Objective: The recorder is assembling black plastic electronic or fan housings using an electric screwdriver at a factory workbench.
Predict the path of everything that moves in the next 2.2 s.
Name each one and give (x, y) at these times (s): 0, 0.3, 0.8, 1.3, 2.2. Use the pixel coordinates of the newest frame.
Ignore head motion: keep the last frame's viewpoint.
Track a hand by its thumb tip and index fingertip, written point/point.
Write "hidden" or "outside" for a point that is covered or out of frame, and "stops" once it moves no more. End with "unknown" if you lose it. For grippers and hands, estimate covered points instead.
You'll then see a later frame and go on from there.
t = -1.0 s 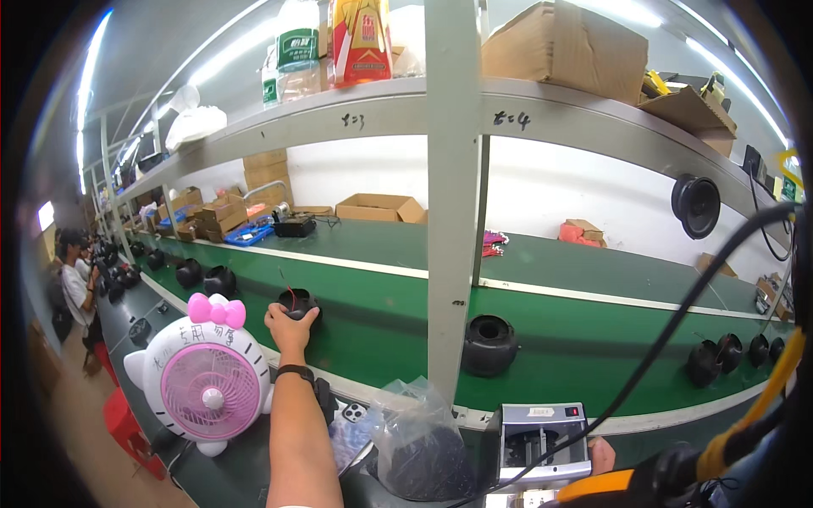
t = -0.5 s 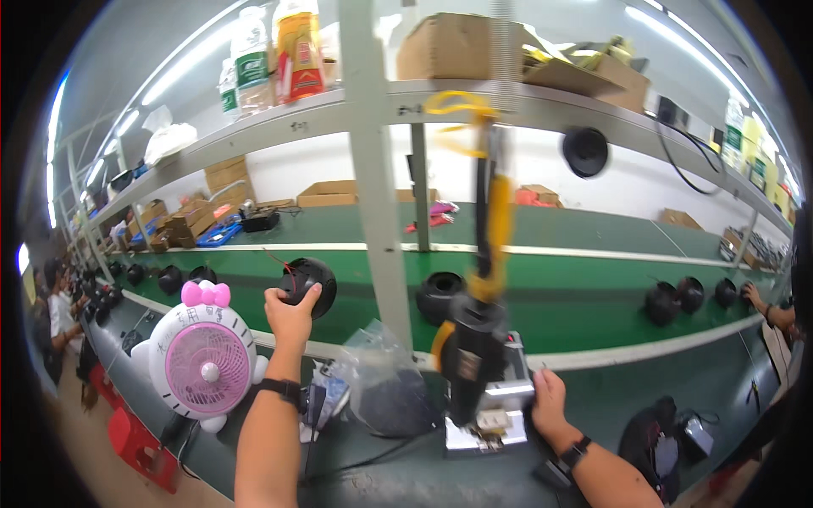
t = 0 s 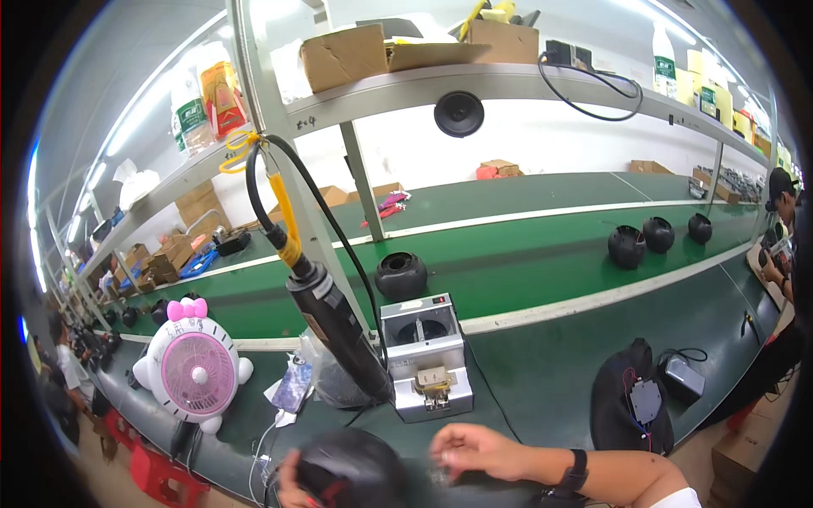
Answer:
round black plastic housing with red wire: (349, 472) (458, 471) (468, 464) (473, 463) (467, 458)
black and yellow electric screwdriver: (340, 330) (340, 330) (379, 329) (364, 365) (387, 407)
left hand: outside/(311, 497) outside/(409, 488) (398, 313)/(399, 310) (306, 394)/(399, 355) (363, 446)/(419, 410)
right hand: (444, 459)/(430, 453) (512, 480)/(439, 430) outside/(468, 440) outside/(482, 445) outside/(477, 439)

